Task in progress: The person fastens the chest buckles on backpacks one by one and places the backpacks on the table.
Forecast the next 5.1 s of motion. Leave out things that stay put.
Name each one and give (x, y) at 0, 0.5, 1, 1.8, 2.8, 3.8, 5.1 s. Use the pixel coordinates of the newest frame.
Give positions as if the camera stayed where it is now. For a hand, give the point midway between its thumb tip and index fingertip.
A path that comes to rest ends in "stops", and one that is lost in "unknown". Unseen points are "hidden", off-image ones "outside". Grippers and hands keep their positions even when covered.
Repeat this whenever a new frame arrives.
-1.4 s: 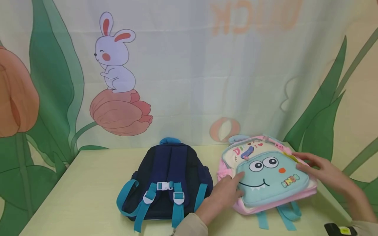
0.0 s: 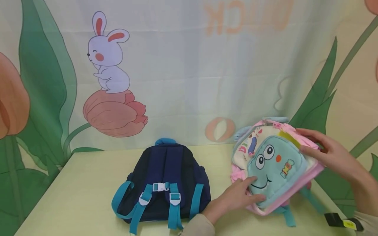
pink backpack with teal cartoon face: (275, 167) (272, 165) (271, 163) (266, 163) (255, 163) (247, 165) (247, 172)
left hand: (255, 181) (258, 180) (261, 180) (253, 161) (246, 151) (228, 147) (219, 161)
right hand: (289, 138) (281, 138) (269, 138) (257, 138) (240, 140) (234, 149) (237, 166)

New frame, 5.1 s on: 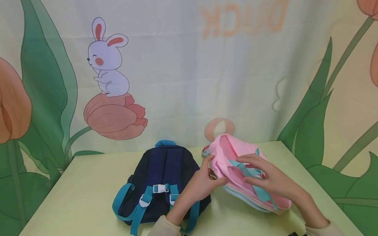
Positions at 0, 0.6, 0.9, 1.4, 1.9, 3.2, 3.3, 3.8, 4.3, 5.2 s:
pink backpack with teal cartoon face: (246, 172) (251, 174) (255, 175) stops
left hand: (218, 162) (218, 170) (219, 178) (225, 175) (239, 171) (256, 171) (256, 172) (255, 175) (256, 176) (252, 174)
right hand: (236, 166) (251, 164) (256, 164) (260, 165) (264, 165) (266, 168) (266, 169) (265, 172) (267, 174) (268, 176)

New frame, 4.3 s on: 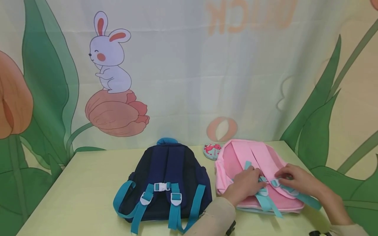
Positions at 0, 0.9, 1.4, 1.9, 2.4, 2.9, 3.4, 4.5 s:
left hand: (258, 176) (254, 174) (253, 174) (253, 173) (252, 173) (252, 172) (251, 168) (247, 162)
right hand: (269, 174) (271, 176) (262, 174) (261, 178) (263, 176) (263, 172) (265, 169) (262, 164)

